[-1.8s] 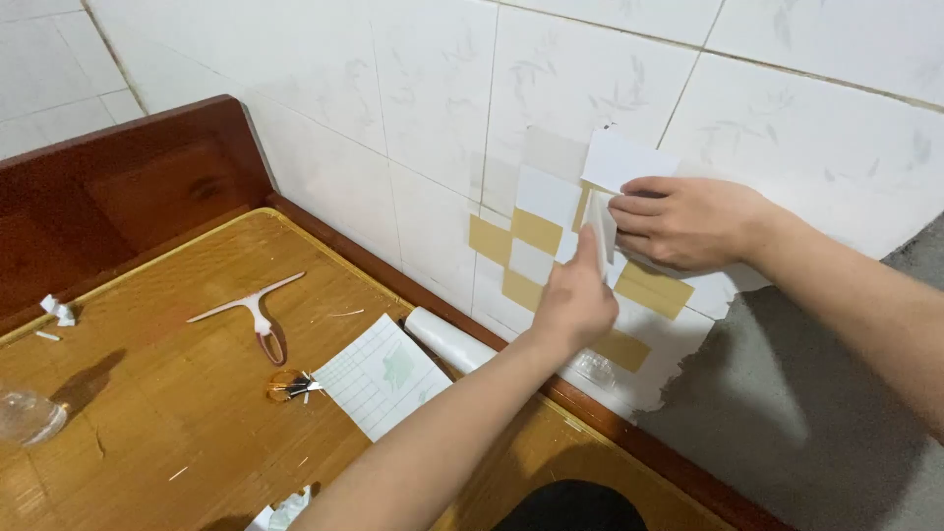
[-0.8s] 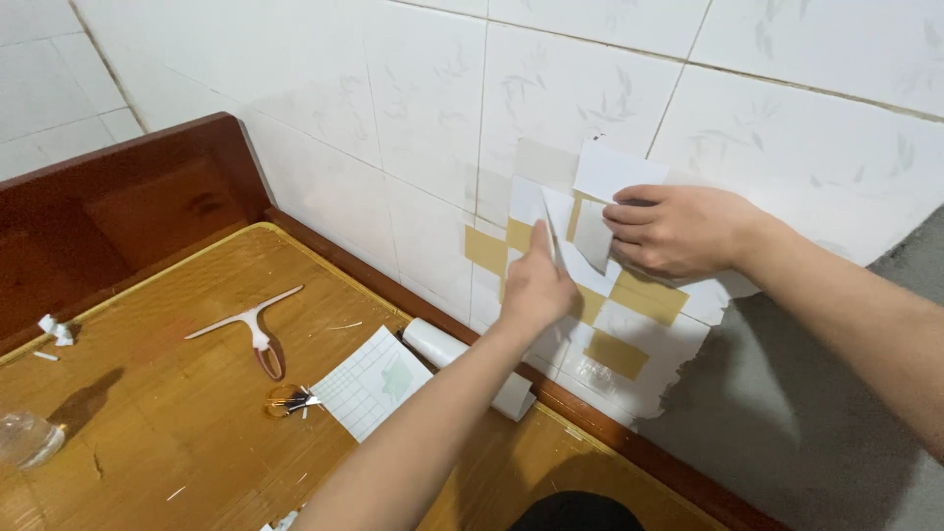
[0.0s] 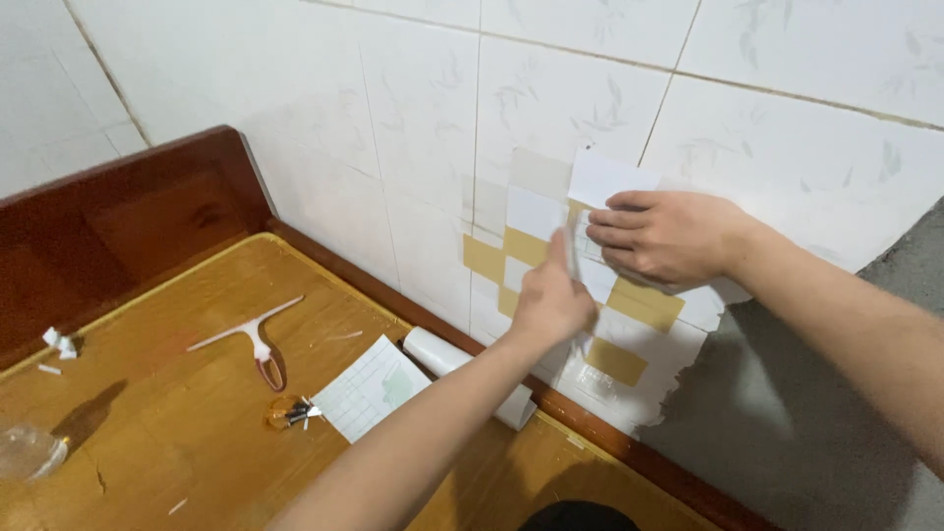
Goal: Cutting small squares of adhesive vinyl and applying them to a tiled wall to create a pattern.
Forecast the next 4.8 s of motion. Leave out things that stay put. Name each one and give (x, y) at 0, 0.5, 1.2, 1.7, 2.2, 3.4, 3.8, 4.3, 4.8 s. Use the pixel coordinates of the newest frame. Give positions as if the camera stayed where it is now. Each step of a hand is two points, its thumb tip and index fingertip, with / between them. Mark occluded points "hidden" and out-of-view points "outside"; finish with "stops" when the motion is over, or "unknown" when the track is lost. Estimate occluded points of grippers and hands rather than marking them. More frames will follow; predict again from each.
translucent white comb scraper: (574, 258) (550, 241) (580, 242) (571, 238) (587, 255) (598, 249) (576, 242) (538, 236) (506, 246)
small grid-printed backing paper: (600, 240) (598, 241) (601, 242) (601, 238) (615, 244) (627, 252) stops
left hand: (577, 285)/(561, 232) (564, 266)/(532, 225) (597, 289)/(572, 232) (576, 279)/(560, 222) (595, 283)/(573, 228) (603, 295)/(585, 234) (585, 284)/(569, 227) (549, 275)/(529, 222) (505, 271)/(492, 232)
right hand: (631, 258)/(613, 244) (621, 263)/(615, 247) (624, 266)/(618, 249) (622, 268)/(629, 250) (635, 266)/(632, 247) (681, 292)/(641, 260) stops

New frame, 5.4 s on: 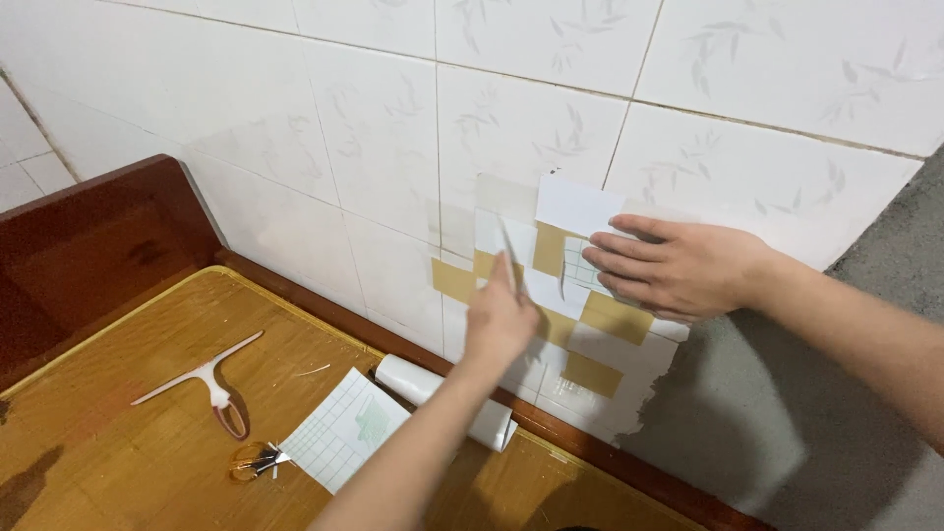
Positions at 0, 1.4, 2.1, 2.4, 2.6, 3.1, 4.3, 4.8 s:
translucent white comb scraper: (512, 265) (569, 267) (542, 282) (559, 291) (546, 286) (553, 280) (595, 297) (530, 269)
small grid-printed backing paper: (590, 267) (615, 279) (624, 287) (624, 288) (628, 289) (633, 280) (690, 276) (689, 275)
left hand: (528, 298)/(506, 255) (569, 309)/(564, 253) (552, 317)/(543, 265) (564, 329)/(559, 275) (550, 317)/(542, 268) (556, 322)/(551, 273) (593, 339)/(594, 281) (542, 305)/(523, 266)
right hand: (646, 304)/(605, 275) (657, 309)/(619, 287) (675, 303)/(632, 284) (679, 297)/(631, 283) (682, 298)/(635, 285) (668, 300)/(623, 280) (649, 248)/(616, 231) (645, 246)/(607, 215)

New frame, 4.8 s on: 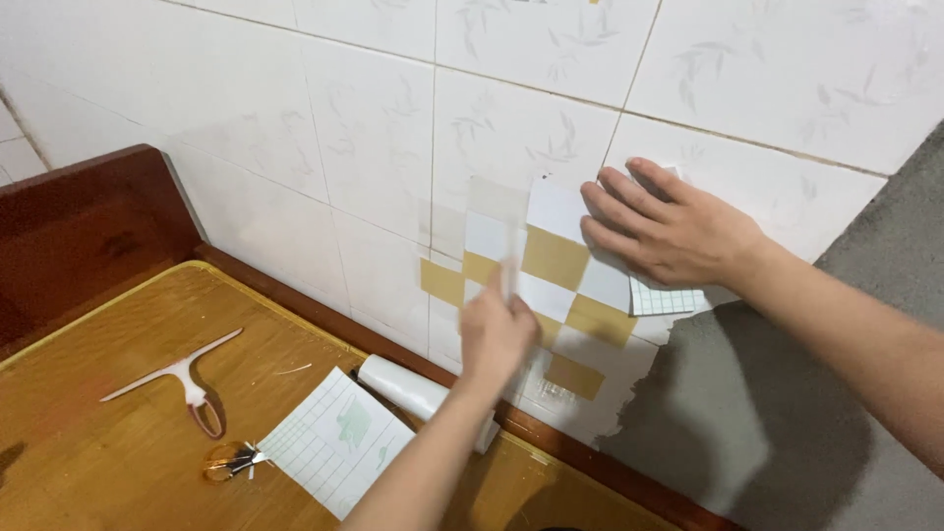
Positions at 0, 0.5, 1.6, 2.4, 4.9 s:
translucent white comb scraper: (513, 268) (432, 249) (491, 262) (393, 408) outside
small grid-printed backing paper: (664, 276) (665, 280) (589, 262) (568, 494) outside
left hand: (524, 303)/(507, 265) (447, 275)/(427, 255) (529, 289)/(539, 261) (353, 422)/(372, 393) unknown
right hand: (624, 247)/(588, 217) (620, 249)/(580, 215) (573, 295)/(541, 249) (519, 443)/(548, 419) (336, 480)/(355, 436)

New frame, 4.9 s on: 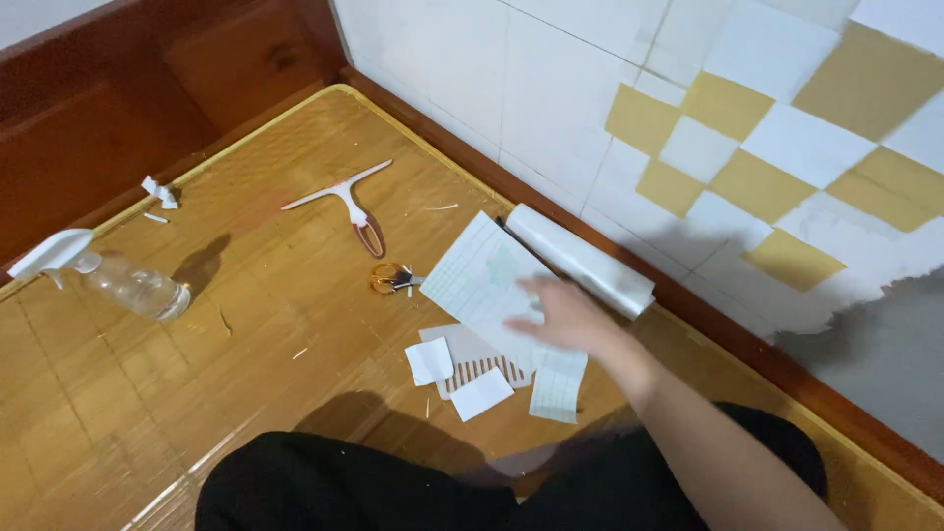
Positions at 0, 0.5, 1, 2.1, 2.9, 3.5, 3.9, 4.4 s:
orange-handled scissors: (400, 279) (400, 279) (400, 279) hidden (415, 304) (398, 279) (395, 289) (404, 319)
large white vinyl sheet with grid backing: (494, 283) (507, 286) (575, 154) (463, 234) (468, 210) (475, 196) (442, 219) (481, 278)
right hand: (504, 320)/(515, 283) (537, 295)/(548, 278) (570, 214)/(573, 211) (530, 254)/(536, 248) (535, 246)/(539, 239) (502, 277)/(501, 256) (472, 309)/(476, 279) (520, 261)/(513, 266)

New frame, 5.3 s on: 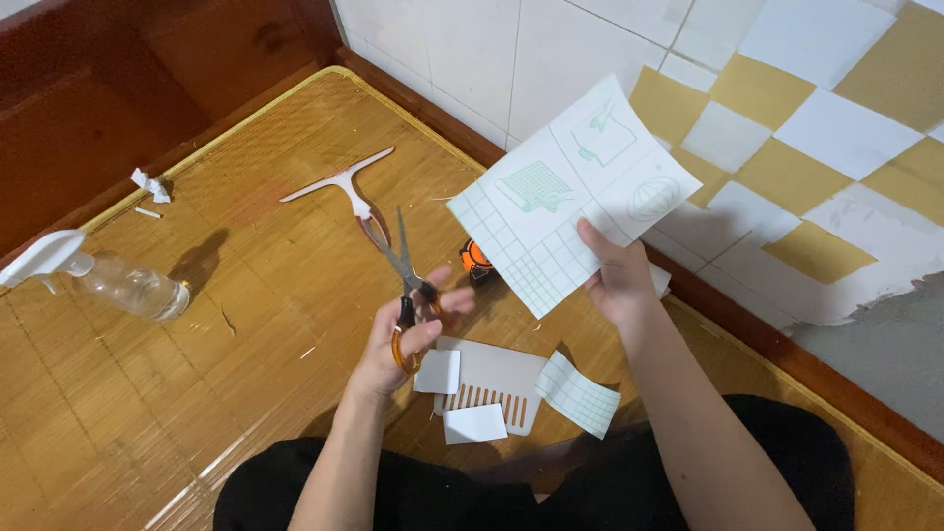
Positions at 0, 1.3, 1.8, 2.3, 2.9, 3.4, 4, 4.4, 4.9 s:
orange-handled scissors: (411, 288) (527, 395) (510, 405) (362, 275) (380, 292) (376, 295) (368, 282) (398, 292) (408, 313)
large white vinyl sheet with grid backing: (572, 195) (538, 220) (534, 221) (553, 216) (507, 282) (497, 295) (500, 251) (477, 256) (495, 318)
left hand: (434, 328)/(443, 271) (476, 387)/(496, 290) (471, 384)/(494, 313) (405, 286)/(377, 245) (431, 302)/(407, 299) (421, 315)/(400, 297) (404, 284)/(390, 271) (439, 310)/(416, 284) (437, 340)/(437, 301)
right hand: (582, 226)/(588, 213) (553, 266)/(547, 235) (546, 250)/(547, 233) (550, 251)/(549, 233) (586, 240)/(532, 262) (552, 291)/(550, 285) (528, 271)/(512, 277) (485, 298)/(473, 299) (522, 300)/(534, 285)

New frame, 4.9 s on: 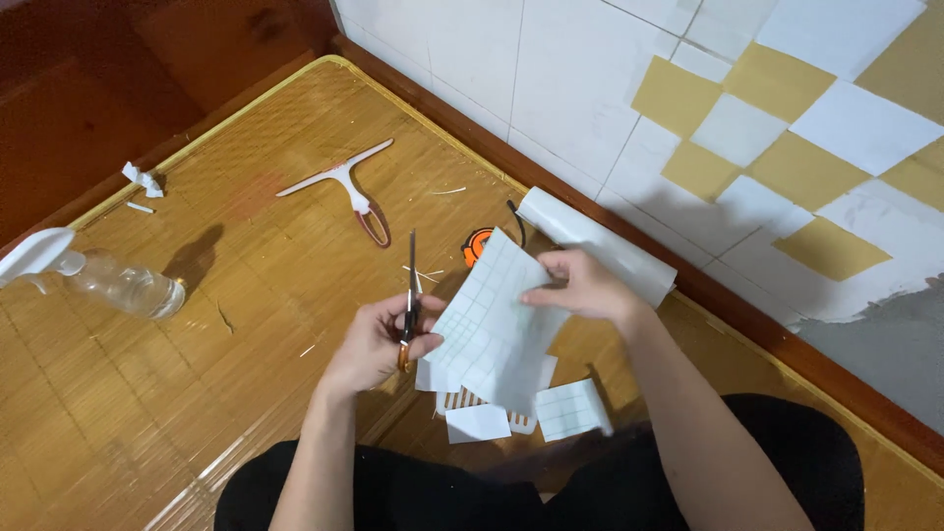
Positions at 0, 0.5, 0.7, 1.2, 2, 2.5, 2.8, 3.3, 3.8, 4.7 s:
orange-handled scissors: (410, 317) (402, 342) (402, 357) (423, 351) (422, 350) (419, 350) (418, 353) (419, 353) (418, 354) (460, 357)
large white vinyl sheet with grid backing: (499, 322) (542, 275) (537, 276) (515, 285) (513, 280) (510, 281) (511, 285) (501, 298) (494, 300) (489, 297)
left hand: (439, 345)/(440, 305) (408, 379)/(415, 340) (402, 392)/(417, 357) (419, 387)/(431, 352) (421, 385)/(433, 352) (415, 387)/(430, 355) (411, 387)/(428, 359) (412, 385)/(425, 364) (415, 383)/(426, 358) (468, 378)/(466, 378)
right hand: (526, 303)/(538, 288) (553, 242)/(574, 259) (547, 246)/(563, 261) (531, 258)/(545, 268) (532, 256)/(545, 263) (531, 256)/(542, 264) (537, 248)/(542, 264) (536, 250)/(542, 286) (530, 251)/(533, 287) (482, 365)/(486, 343)

